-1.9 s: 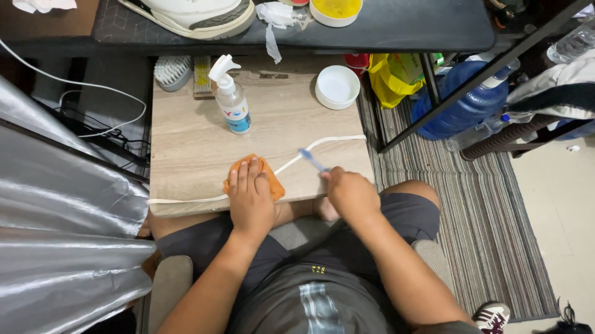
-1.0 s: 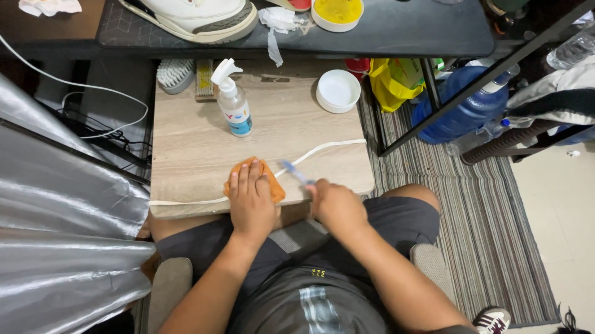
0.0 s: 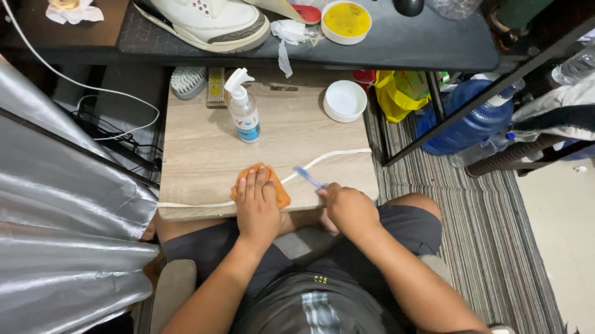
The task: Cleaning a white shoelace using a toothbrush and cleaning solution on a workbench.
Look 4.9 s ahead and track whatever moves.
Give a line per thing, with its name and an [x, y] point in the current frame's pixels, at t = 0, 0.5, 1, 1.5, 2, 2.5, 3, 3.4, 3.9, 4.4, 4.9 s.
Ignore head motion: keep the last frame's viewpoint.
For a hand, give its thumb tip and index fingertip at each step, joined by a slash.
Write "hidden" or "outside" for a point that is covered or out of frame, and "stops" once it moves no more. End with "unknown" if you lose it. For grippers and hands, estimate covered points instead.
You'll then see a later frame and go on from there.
blue toothbrush: [310, 178] [297, 184] [306, 178] [328, 168] [298, 183] [314, 176] [318, 176] [294, 191] [330, 170] [310, 182] [298, 189]
right hand: [325, 196]/[337, 201] [310, 199]/[323, 207] [317, 195]/[331, 203] [339, 185]/[353, 194] [312, 203]/[324, 207] [324, 193]/[336, 200] [334, 197]/[343, 201] [313, 216]/[320, 218] [343, 193]/[350, 199] [326, 206]/[334, 208] [310, 205]/[325, 213]

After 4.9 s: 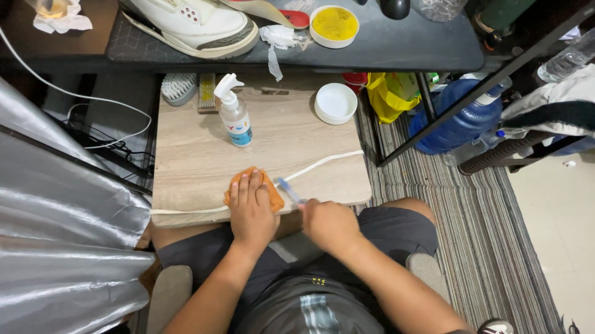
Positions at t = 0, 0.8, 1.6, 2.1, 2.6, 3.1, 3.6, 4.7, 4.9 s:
blue toothbrush: [290, 192] [287, 190] [284, 193] [319, 171] [308, 177] [283, 194] [298, 181] [304, 181] [322, 171]
right hand: [303, 208]/[318, 216] [301, 206]/[314, 214] [296, 209]/[310, 216] [326, 187]/[340, 197] [316, 193]/[331, 202] [295, 210]/[309, 216] [306, 198]/[321, 207] [313, 198]/[328, 206] [328, 188]/[342, 197]

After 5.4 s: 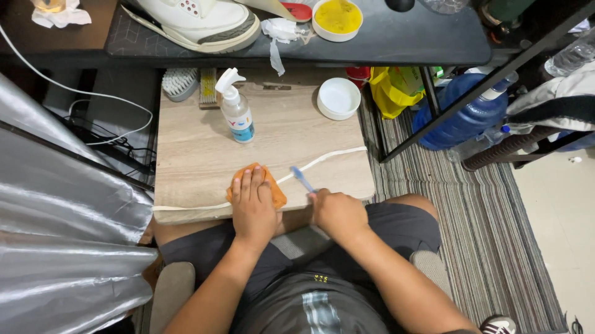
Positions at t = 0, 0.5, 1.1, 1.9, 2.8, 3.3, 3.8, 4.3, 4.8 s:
blue toothbrush: [303, 181] [288, 187] [313, 170] [307, 173] [293, 184] [295, 179] [323, 168] [289, 191] [316, 171]
right hand: [313, 196]/[327, 206] [300, 203]/[314, 211] [320, 189]/[334, 197] [312, 190]/[328, 200] [304, 201]/[319, 208] [305, 194]/[320, 205] [333, 183]/[344, 193] [301, 206]/[315, 212] [323, 189]/[338, 198]

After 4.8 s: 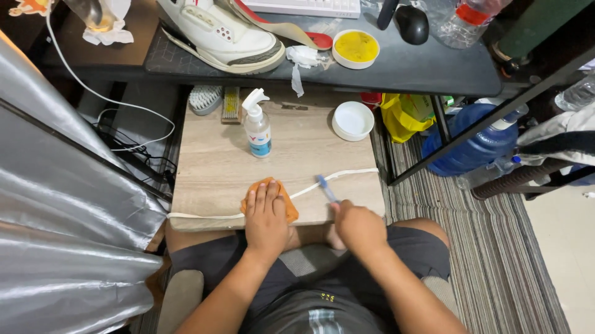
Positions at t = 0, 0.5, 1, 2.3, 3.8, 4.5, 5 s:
blue toothbrush: [327, 189] [318, 194] [302, 204] [299, 205] [296, 206] [296, 204] [306, 198]
right hand: [334, 207]/[348, 217] [327, 210]/[341, 219] [313, 218]/[325, 227] [311, 218]/[323, 228] [307, 223]/[320, 229] [309, 219]/[320, 229] [315, 215]/[329, 223]

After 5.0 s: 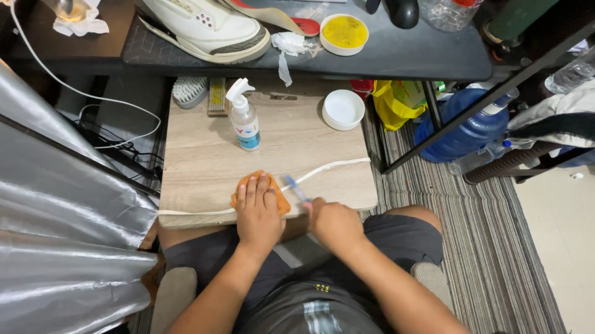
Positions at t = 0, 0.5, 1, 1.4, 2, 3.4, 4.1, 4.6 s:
blue toothbrush: [297, 190] [325, 173] [301, 188] [321, 176] [329, 175] [323, 180] [316, 183] [305, 189]
right hand: [308, 207]/[322, 214] [332, 189]/[345, 198] [311, 205]/[326, 213] [327, 192]/[341, 201] [335, 192]/[349, 203] [331, 195]/[344, 205] [323, 199]/[337, 209] [314, 206]/[329, 214]

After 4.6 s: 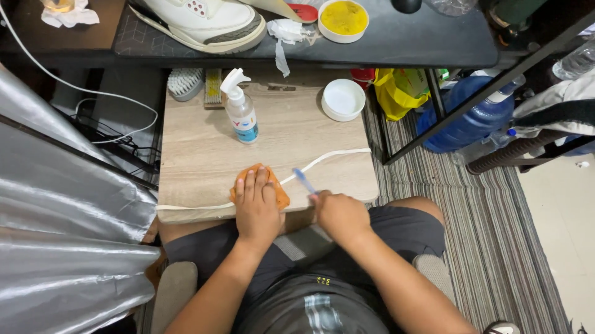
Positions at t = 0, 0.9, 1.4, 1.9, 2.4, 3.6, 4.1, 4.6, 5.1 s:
blue toothbrush: [305, 182] [329, 165] [310, 179] [288, 191] [328, 164] [302, 182] [289, 189] [328, 168] [302, 183]
right hand: [315, 199]/[330, 207] [333, 181]/[349, 191] [320, 195]/[334, 203] [301, 207]/[315, 214] [335, 180]/[349, 190] [312, 199]/[327, 206] [302, 204]/[316, 212] [335, 186]/[350, 196] [313, 199]/[327, 208]

